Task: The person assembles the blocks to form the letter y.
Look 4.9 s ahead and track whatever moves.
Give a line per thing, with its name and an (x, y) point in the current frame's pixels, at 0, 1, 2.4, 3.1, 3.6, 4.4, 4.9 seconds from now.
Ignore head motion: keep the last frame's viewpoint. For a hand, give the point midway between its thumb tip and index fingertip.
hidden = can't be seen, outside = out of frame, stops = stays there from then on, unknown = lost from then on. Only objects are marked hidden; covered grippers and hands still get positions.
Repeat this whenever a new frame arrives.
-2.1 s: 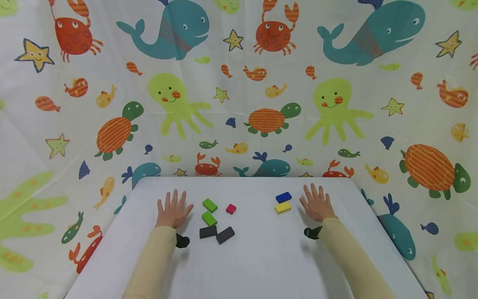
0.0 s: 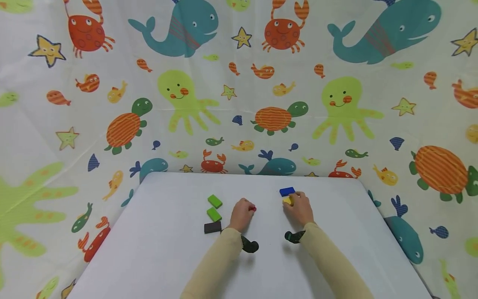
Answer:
small red square block: (252, 208) (268, 211) stops
yellow rectangular block: (287, 200) (286, 202) (276, 204) stops
left hand: (250, 211) (264, 212) stops
right hand: (283, 201) (282, 203) (271, 205) (271, 205) (271, 205) (282, 194) (283, 191)

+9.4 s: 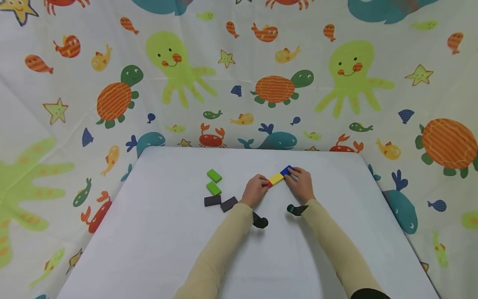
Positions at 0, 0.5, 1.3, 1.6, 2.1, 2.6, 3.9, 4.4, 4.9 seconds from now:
left hand: (265, 187) (265, 186) (264, 186) (264, 187) (265, 186) (264, 187) (242, 174) (211, 171) (208, 177)
right hand: (284, 172) (283, 173) (283, 173) (284, 173) (284, 172) (283, 172) (266, 186) stops

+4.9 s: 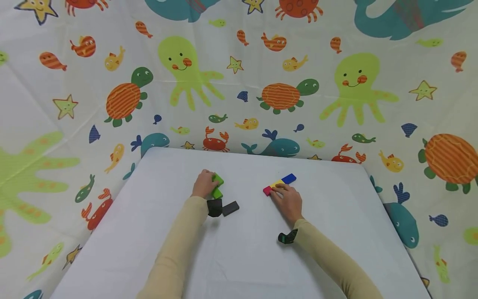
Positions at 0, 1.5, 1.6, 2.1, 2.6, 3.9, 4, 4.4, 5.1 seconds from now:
green rectangular block: (217, 179) (230, 180) (234, 179) (250, 179) (255, 180) (262, 183) stops
left hand: (212, 179) (226, 182) (231, 181) (246, 181) (251, 181) (257, 184) stops

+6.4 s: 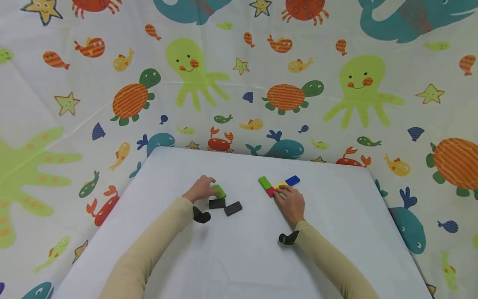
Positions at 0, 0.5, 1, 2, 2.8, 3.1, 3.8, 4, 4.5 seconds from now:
green rectangular block: (219, 191) (224, 189) (235, 182) (252, 174) (256, 172) stops
left hand: (214, 188) (219, 191) (231, 183) (245, 174) (250, 172) stops

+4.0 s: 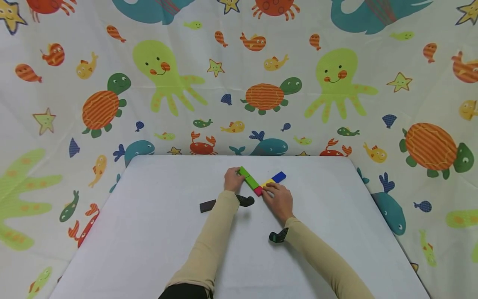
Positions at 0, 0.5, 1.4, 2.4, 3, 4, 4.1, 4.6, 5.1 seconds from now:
dark gray rectangular block: (220, 214) (220, 214) (220, 214) (220, 214) (220, 212) (237, 210) (238, 208) (243, 202) (244, 200)
left hand: (237, 172) (237, 172) (236, 172) (220, 201) (212, 213) (232, 212) (233, 211) (239, 205) (239, 203)

